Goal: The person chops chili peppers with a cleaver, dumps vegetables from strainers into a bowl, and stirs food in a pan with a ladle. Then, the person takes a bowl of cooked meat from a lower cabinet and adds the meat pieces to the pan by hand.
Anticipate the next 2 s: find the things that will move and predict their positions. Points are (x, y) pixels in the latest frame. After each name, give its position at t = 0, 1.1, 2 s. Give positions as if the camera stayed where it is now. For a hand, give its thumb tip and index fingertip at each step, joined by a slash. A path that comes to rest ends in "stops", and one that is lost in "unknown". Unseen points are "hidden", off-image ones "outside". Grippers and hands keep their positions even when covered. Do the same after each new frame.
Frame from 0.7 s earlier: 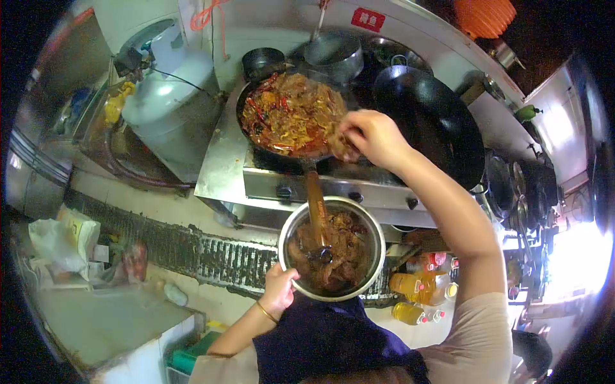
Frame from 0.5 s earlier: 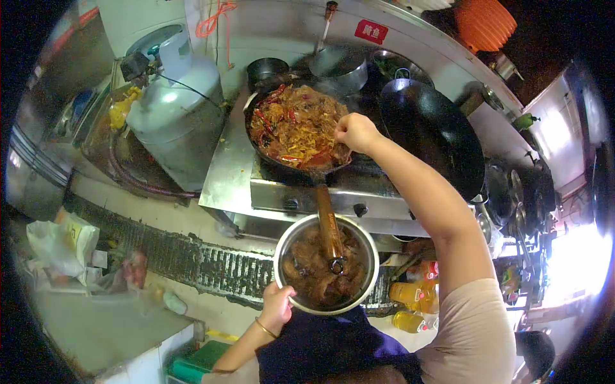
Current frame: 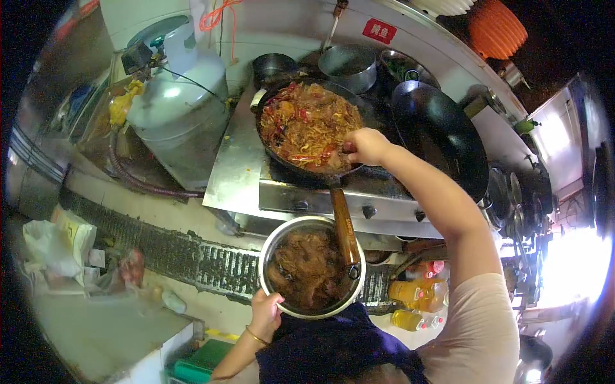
steel bowl of cooked meat: (311, 267) (330, 270) (271, 273)
piece of brown cooked meat: hidden (343, 295) (340, 150)
left hand: (282, 296)/(276, 292) (299, 298)/(294, 292) (248, 308)/(241, 302)
right hand: (353, 158)/(353, 147) (355, 288)/(352, 277) (353, 146)/(355, 140)

